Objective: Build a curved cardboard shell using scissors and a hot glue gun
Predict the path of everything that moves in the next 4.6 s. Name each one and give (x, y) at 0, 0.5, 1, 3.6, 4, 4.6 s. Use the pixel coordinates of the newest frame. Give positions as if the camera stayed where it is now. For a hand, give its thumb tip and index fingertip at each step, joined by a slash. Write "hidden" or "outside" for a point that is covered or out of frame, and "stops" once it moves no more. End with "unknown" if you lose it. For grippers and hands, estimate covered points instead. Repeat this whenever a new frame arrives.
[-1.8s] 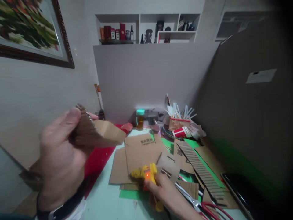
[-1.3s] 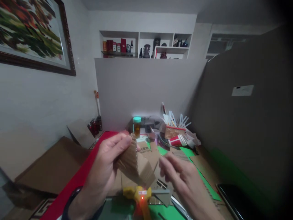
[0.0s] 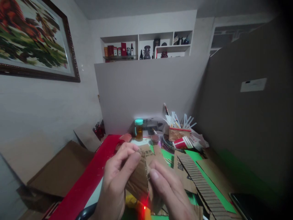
curved corrugated cardboard shell: (144, 182) (147, 178) (147, 180) (148, 188) stops
left hand: (140, 151)/(144, 155) (143, 152)/(141, 170) (145, 154)/(140, 175) (146, 162)/(140, 181) (148, 162)/(145, 180) (146, 161)/(150, 159)
right hand: (153, 165)/(149, 187) (162, 165)/(159, 182) (160, 166)/(159, 187) unknown

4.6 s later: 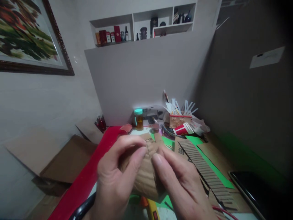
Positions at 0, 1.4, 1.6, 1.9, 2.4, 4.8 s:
curved corrugated cardboard shell: (146, 172) (139, 161) (138, 160) (138, 162) (143, 165) (147, 175)
left hand: (143, 146)/(147, 143) (136, 136)/(145, 137) (135, 138)/(145, 138) (135, 139)/(145, 139) (142, 144)/(153, 143) (139, 151)/(144, 166)
right hand: (154, 153)/(167, 177) (148, 175)/(144, 162) (143, 179)/(142, 150) unknown

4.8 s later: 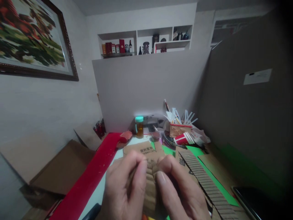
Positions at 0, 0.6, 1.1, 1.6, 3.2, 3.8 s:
curved corrugated cardboard shell: (152, 186) (152, 189) (154, 187) (168, 170) (157, 164) (157, 167)
left hand: (143, 160)/(148, 176) (146, 160)/(147, 178) (151, 162)/(154, 160) (169, 185)/(174, 169) (157, 180)/(152, 155) (163, 192)/(160, 164)

